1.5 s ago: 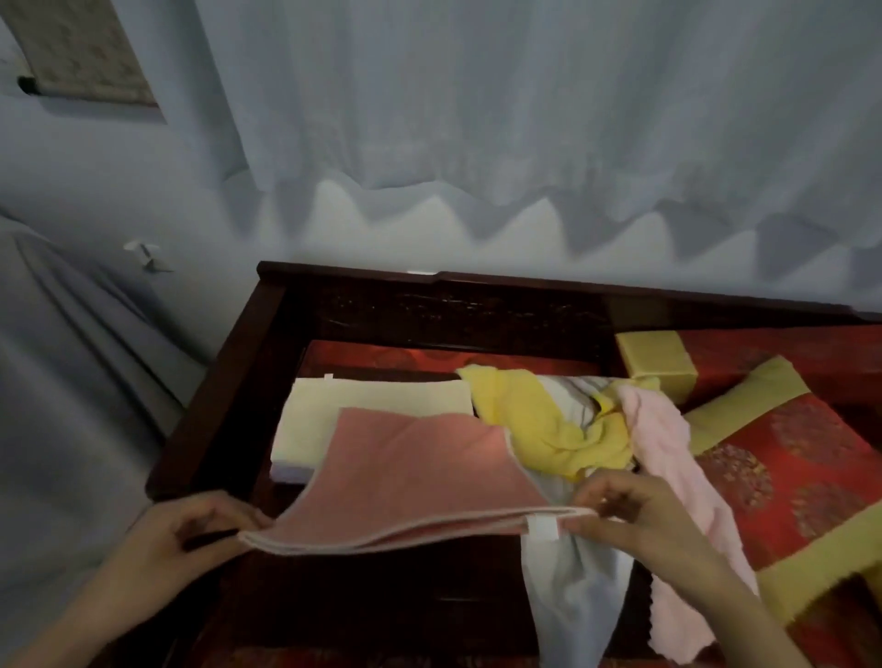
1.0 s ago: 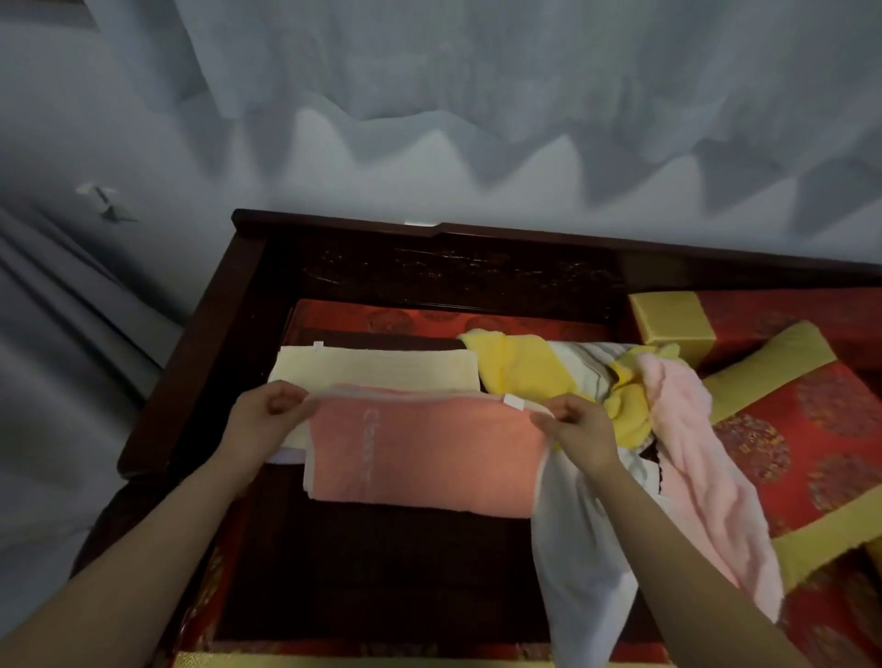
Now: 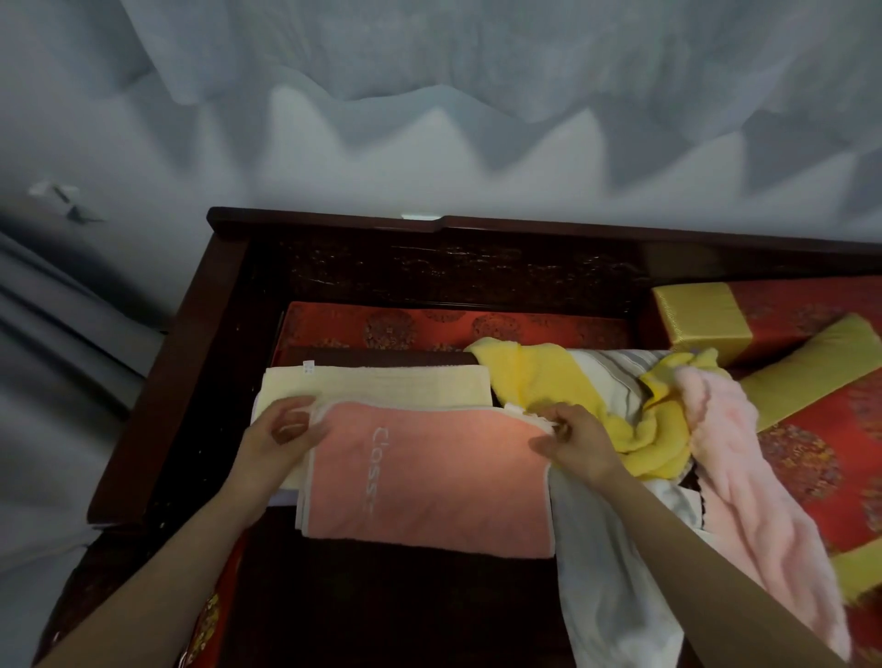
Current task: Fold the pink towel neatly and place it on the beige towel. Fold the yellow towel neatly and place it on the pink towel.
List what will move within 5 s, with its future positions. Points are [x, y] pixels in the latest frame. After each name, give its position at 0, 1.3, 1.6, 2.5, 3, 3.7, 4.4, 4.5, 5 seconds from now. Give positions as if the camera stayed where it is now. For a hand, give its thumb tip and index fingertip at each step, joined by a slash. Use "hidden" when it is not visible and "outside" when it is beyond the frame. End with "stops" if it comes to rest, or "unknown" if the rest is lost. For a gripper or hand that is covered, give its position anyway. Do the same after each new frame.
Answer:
salmon pink towel with white trim: [427, 479] [369, 432] [374, 466] stops
yellow towel: [579, 395] [579, 395] [579, 395] [731, 410] [694, 347] [507, 444] [513, 438] [516, 439] [637, 507]
left hand: [331, 425]/[318, 404] [269, 373]/[248, 361] [447, 375]/[447, 355] [781, 307]/[767, 301] outside [263, 418]/[215, 406] [290, 216]/[289, 214] [424, 251]/[416, 228] [633, 425]/[633, 394]
right hand: [533, 445]/[539, 420] [481, 378]/[492, 356] [647, 405]/[642, 396] [680, 501]/[682, 496] [750, 328]/[749, 305] [776, 412]/[790, 423] outside [815, 376]/[817, 356] [688, 437]/[706, 422]

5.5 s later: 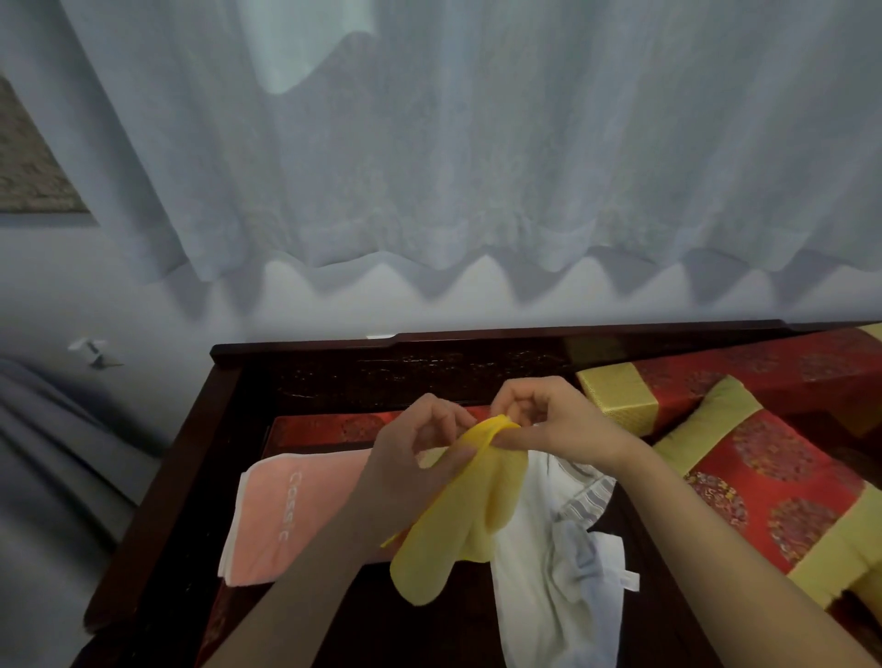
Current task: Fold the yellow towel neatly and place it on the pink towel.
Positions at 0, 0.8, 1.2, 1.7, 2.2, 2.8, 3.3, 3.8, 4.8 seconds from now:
yellow towel: [462, 510] [497, 452] [466, 381] [454, 444] [469, 454] [405, 425] [400, 452] [449, 471] [577, 572]
left hand: [477, 450]/[452, 443] [390, 420]/[379, 425] [365, 328]/[367, 313] [504, 404]/[487, 310] [461, 390]/[462, 374] [400, 353]/[400, 333] [349, 382]/[339, 372] [457, 415]/[441, 391] [441, 588]/[450, 570]
right hand: [490, 443]/[495, 428] [628, 346]/[636, 349] [627, 322]/[627, 322] [495, 347]/[499, 339] [521, 485]/[513, 458] [462, 498]/[466, 491] [544, 426]/[555, 416] [449, 399]/[455, 384] [729, 612]/[700, 599]

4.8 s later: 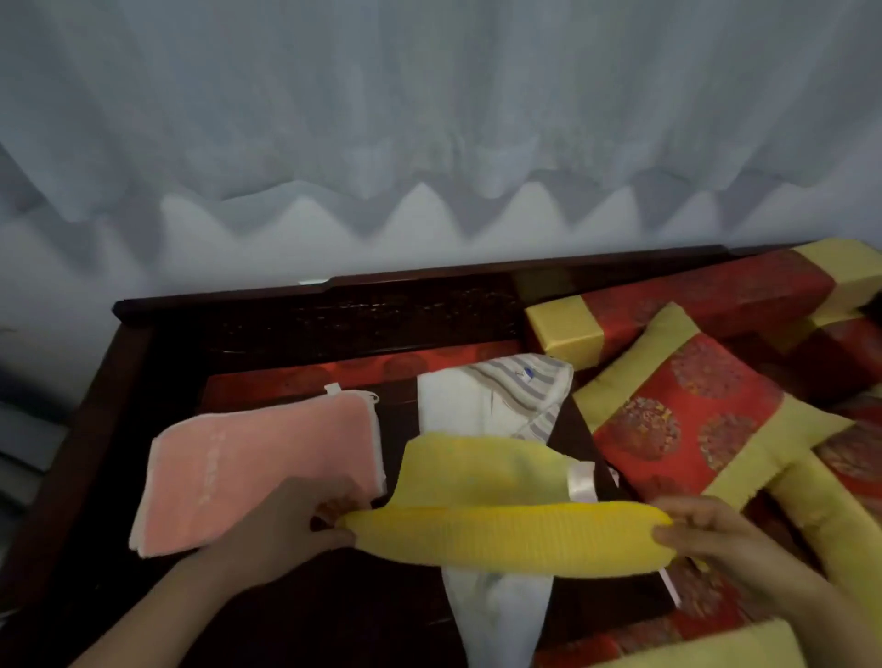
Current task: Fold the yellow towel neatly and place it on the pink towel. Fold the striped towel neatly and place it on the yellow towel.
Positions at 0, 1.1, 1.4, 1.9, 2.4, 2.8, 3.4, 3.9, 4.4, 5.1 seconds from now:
yellow towel: [499, 512] [501, 499] [498, 498] [503, 496] [467, 440] [272, 486] [261, 467] [255, 473] stops
gray and white striped towel: [489, 420] [489, 420] [489, 420] [489, 420] [489, 420] [489, 420] [489, 420] [489, 420] [490, 493] [494, 531]
left hand: [360, 542]/[369, 522] [454, 448]/[418, 459] [437, 454]/[422, 443] [440, 466]/[432, 446] [363, 414]/[360, 397] [135, 448]/[123, 442] [163, 500]/[151, 481] [209, 450]/[201, 427] [470, 497]/[440, 497] [491, 498]/[488, 496]
right hand: [651, 532]/[624, 522] [566, 473]/[573, 456] [565, 476]/[572, 472] [578, 470]/[587, 464] [580, 433]/[575, 415] [385, 416]/[389, 408] [337, 446]/[352, 435] [456, 448]/[454, 446] [551, 499]/[532, 477] [611, 530]/[592, 502]

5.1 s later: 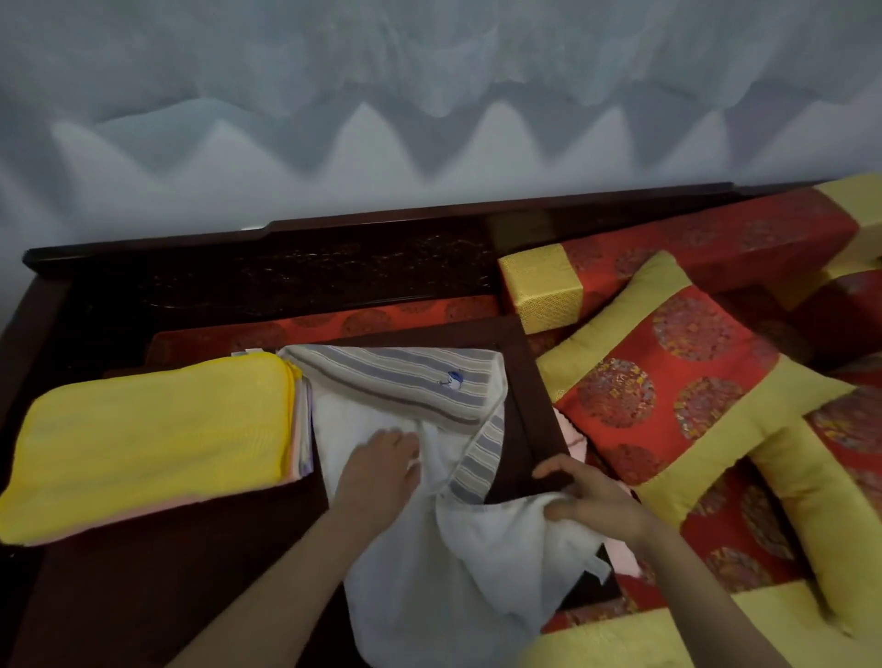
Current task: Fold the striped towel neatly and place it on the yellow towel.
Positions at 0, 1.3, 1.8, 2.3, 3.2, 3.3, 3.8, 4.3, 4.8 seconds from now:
gray and white striped towel: [434, 503] [483, 541] [444, 498] [439, 492] [532, 360] [421, 386] [325, 353] [335, 452] [286, 392]
left hand: [415, 474]/[410, 472] [451, 369]/[467, 361] [459, 349]/[410, 317] [444, 408]/[388, 364] [325, 408]/[316, 405] [231, 342]/[220, 329] [329, 328]/[293, 204] [303, 264]/[286, 230] [234, 240]/[238, 233]
right hand: [549, 512]/[533, 479] [518, 383]/[522, 373] [469, 309]/[503, 309] [466, 249]/[473, 246] [757, 51]/[766, 70] [714, 122]/[731, 139] [407, 232]/[429, 202] [539, 375]/[534, 372] [444, 433]/[432, 375]

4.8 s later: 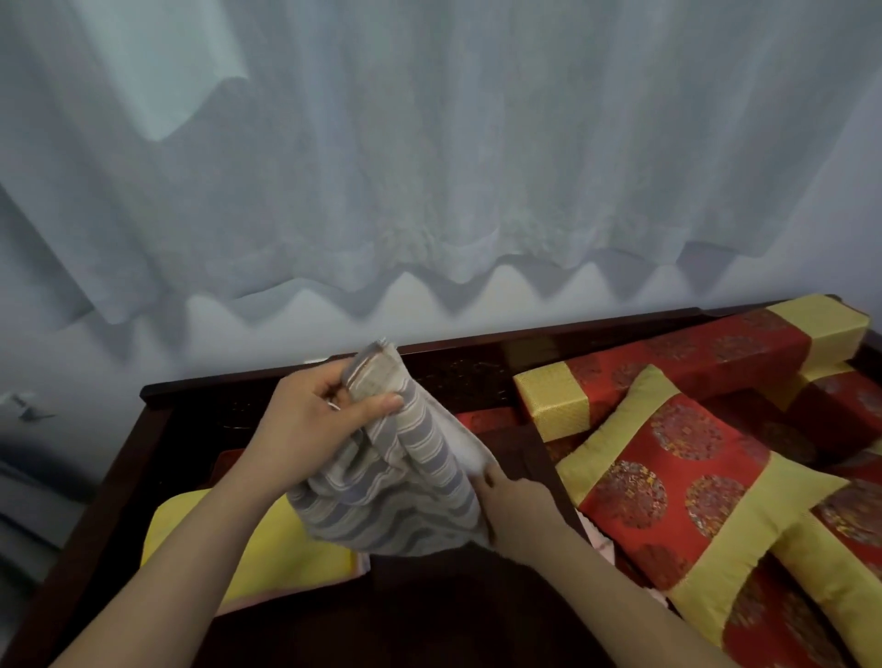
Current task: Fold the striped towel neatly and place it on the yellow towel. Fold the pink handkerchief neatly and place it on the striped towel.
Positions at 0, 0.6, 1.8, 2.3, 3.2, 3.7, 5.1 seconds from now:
gray and white striped towel: [400, 475] [386, 491] [483, 468] [484, 614] [510, 644] [288, 542] [207, 556]
left hand: [405, 398]/[389, 390] [357, 404]/[329, 407] [371, 478]/[357, 462] [424, 545]/[410, 545] [427, 562]/[418, 564] [159, 524]/[157, 517] [510, 595]/[497, 560]
right hand: [484, 518]/[472, 473] [508, 502]/[516, 473] [633, 444]/[630, 432] [604, 544]/[605, 538] [548, 576]/[560, 571] [343, 475]/[351, 461] unknown

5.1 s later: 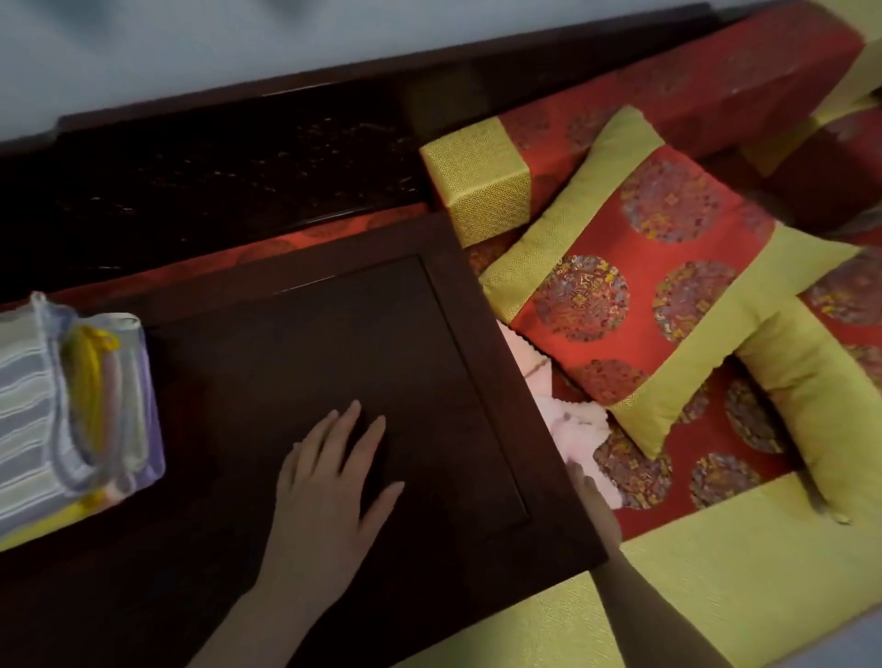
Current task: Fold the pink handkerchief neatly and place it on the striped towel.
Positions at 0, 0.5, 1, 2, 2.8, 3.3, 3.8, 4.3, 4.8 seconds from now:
pale pink fluffy handkerchief: hidden [603, 364] hidden hidden outside hidden hidden hidden hidden

